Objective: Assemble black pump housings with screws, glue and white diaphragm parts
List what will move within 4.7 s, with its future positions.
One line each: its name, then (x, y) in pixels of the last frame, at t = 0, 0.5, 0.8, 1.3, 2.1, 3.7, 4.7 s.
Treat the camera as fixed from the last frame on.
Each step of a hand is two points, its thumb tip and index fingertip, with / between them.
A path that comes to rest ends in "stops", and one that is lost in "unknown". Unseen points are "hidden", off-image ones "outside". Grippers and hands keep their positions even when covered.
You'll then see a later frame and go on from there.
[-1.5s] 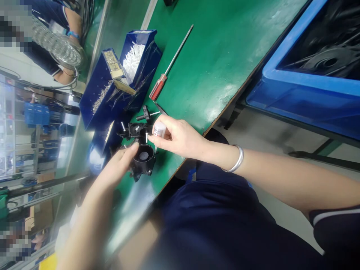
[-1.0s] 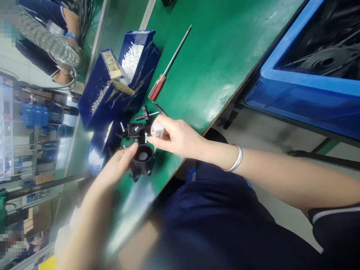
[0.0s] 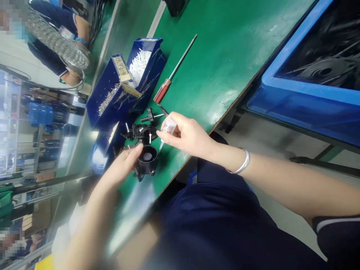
black round pump housing: (146, 160) (142, 187) (131, 203) (117, 220) (102, 225) outside (151, 26)
small white glue bottle: (168, 128) (181, 112) (165, 122) (150, 145) (159, 125) (214, 67) (216, 67)
left hand: (141, 147)/(145, 165) (127, 191)/(146, 168) (118, 212)/(135, 180) (106, 228)/(122, 196) (86, 231)/(108, 201) outside outside/(141, 7)
right hand: (156, 136)/(167, 132) (171, 104)/(184, 109) (157, 119)/(174, 116) (137, 152)/(160, 136) (145, 134)/(168, 116) (213, 64)/(219, 64) (214, 62)/(218, 68)

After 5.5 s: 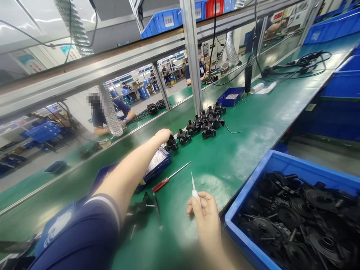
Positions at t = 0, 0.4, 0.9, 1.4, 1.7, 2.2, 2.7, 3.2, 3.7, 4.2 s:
left hand: (173, 137)/(171, 137) (176, 141)/(175, 140) (176, 142)/(175, 140) (175, 142)/(174, 140) (175, 142)/(174, 140) (175, 142)/(175, 140) (176, 147)/(175, 143) (176, 146)/(176, 143) (175, 147)/(176, 142) (172, 145)/(174, 137)

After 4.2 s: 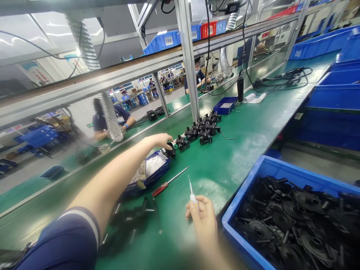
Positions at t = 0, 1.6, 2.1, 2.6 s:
small white glue bottle: (193, 200) (13, 72) outside outside
right hand: (191, 202)/(195, 200) (22, 68)/(33, 68) unknown

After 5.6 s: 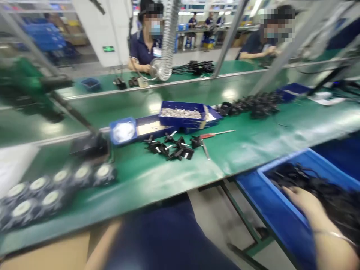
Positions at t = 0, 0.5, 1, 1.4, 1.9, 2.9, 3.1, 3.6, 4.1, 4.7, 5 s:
pump housing with white diaphragm: (104, 174) (104, 174) (116, 176) (121, 178) (122, 182) (129, 182) (132, 182) (136, 182) stops
black pump cover with nozzle: hidden hidden (157, 175) (143, 172) (141, 174) (144, 166) (144, 165) (150, 162) (150, 161) (141, 153) (137, 161)

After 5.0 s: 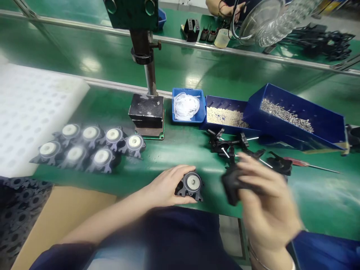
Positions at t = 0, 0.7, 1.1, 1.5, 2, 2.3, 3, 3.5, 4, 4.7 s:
pump housing with white diaphragm: (191, 186) (185, 187) (184, 187) (183, 186) (186, 188) (188, 189) (203, 191) (206, 193) (192, 180) (164, 155)
black pump cover with nozzle: (232, 181) (193, 182) (192, 181) (191, 182) (194, 183) (194, 183) (206, 187) (206, 188) (193, 173) (164, 142)
left hand: (195, 206)/(195, 169) (194, 204)/(194, 169) (195, 204)/(193, 169) (194, 204)/(192, 169) (190, 198)/(196, 177) (188, 193)/(195, 179) (198, 193)/(217, 185) (199, 194)/(220, 187) unknown

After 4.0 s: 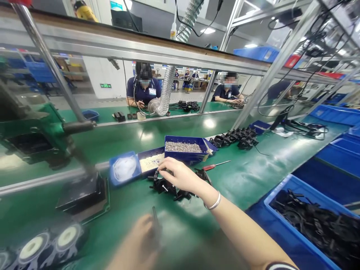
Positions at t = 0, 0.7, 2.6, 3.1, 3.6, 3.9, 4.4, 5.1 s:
pump housing with white diaphragm: (130, 234) (91, 225) (139, 234) (154, 221) (153, 223) (152, 224) (145, 223) (147, 225)
black pump cover with nozzle: (129, 226) (90, 212) (138, 224) (154, 213) (153, 215) (152, 216) (145, 215) (146, 217)
right hand: (162, 171)/(160, 171) (135, 157)/(135, 155) (132, 138)/(132, 133) unknown

